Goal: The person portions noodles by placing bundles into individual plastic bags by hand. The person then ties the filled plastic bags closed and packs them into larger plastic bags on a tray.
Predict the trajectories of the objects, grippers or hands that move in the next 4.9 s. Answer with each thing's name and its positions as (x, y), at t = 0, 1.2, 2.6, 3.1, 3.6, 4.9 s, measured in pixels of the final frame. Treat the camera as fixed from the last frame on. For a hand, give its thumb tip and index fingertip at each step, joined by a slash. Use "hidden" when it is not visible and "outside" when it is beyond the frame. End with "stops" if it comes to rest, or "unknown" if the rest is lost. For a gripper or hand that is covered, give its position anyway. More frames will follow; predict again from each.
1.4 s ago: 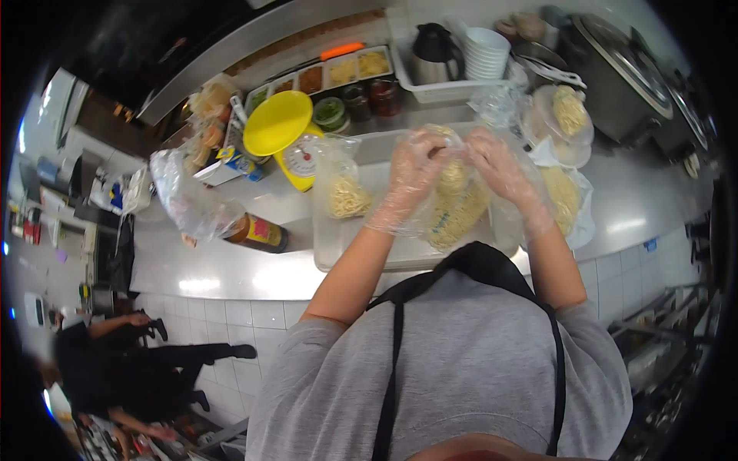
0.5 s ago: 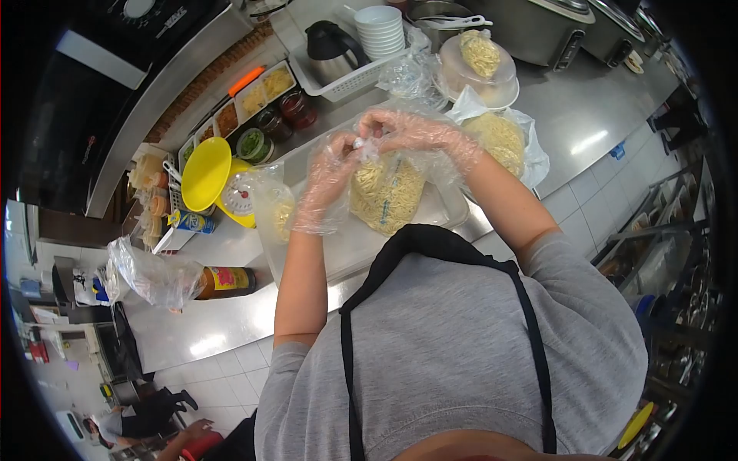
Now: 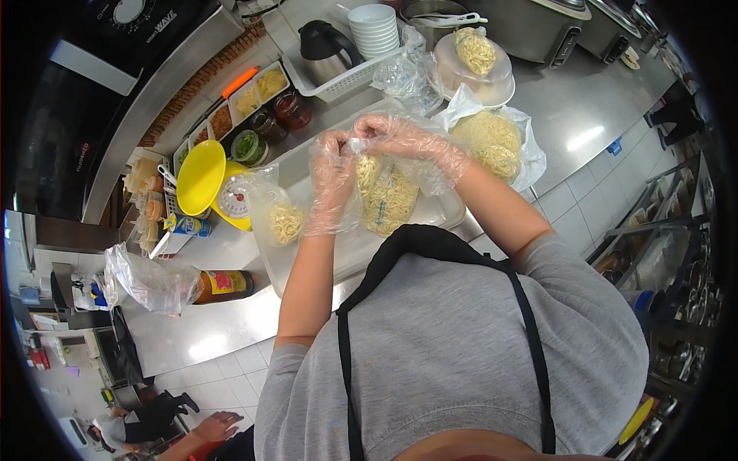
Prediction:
small clear bag of noodles: (366, 171) (360, 173) (522, 39) (488, 46) stops
small clear bag of noodles: (284, 221) (284, 221) (284, 221) (284, 221) (294, 220) (323, 209)
left hand: (352, 148)/(349, 140) (349, 144)/(343, 140) (270, 162)/(250, 155) (258, 180)/(240, 173) (283, 199)/(246, 177) (239, 218)/(184, 155)
right hand: (361, 152)/(363, 140) (360, 155)/(358, 140) (532, 42)/(541, 35) (504, 45)/(520, 34) (380, 143)/(375, 136) (299, 163)/(274, 128)

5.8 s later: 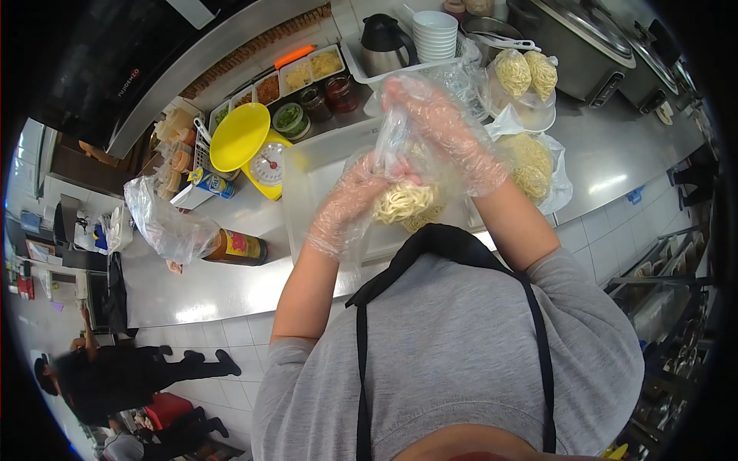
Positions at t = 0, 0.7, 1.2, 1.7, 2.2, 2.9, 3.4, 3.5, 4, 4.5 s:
small clear bag of noodles: (404, 198) (391, 165) (383, 164) (376, 160) (382, 176) (398, 117) (415, 166) (418, 166) (418, 178) (419, 181)
left hand: (403, 174)/(410, 163) (356, 130)/(364, 128) (328, 126)/(349, 120) (350, 121)/(357, 119) (380, 164)/(383, 149) (369, 120)/(376, 122) (401, 154)/(393, 154) (410, 161)/(402, 157) (405, 173)/(402, 160) (408, 167)/(411, 158)
right hand: (387, 87)/(382, 97) (386, 115)/(371, 101) (360, 186)/(367, 144) (371, 164)/(365, 141) (444, 146)/(430, 134) (384, 151)/(390, 163) (420, 136)/(410, 133) (427, 137)/(415, 138) (428, 179)/(417, 153) (413, 166)/(418, 149)

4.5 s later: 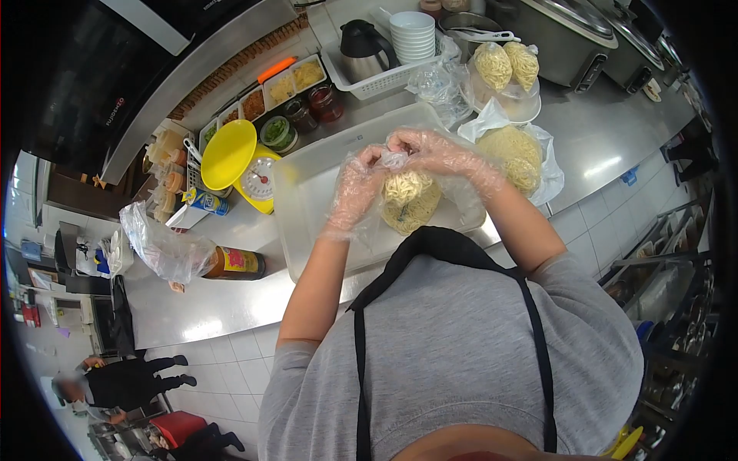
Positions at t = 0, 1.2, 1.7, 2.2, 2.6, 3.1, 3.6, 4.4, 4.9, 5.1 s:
small clear bag of noodles: (405, 184) (400, 159) (406, 160) (406, 160) (404, 164) (401, 163) (405, 161) (403, 162) (397, 155) (399, 150)
left hand: (392, 172)/(395, 162) (392, 139)/(384, 134) (400, 136)/(394, 130) (398, 137)/(372, 100) (398, 142)/(378, 100) (391, 139)/(386, 114) (385, 138)/(384, 122) (391, 143)/(385, 133) (377, 141)/(375, 131) (382, 141)/(381, 131)
right hand: (397, 170)/(401, 153) (396, 141)/(393, 134) (401, 137)/(405, 129) (401, 135)/(405, 129) (402, 138)/(402, 132) (395, 143)/(393, 134) (395, 141)/(395, 136) (395, 140)/(397, 138) (388, 169)/(390, 139) (393, 170)/(395, 137)

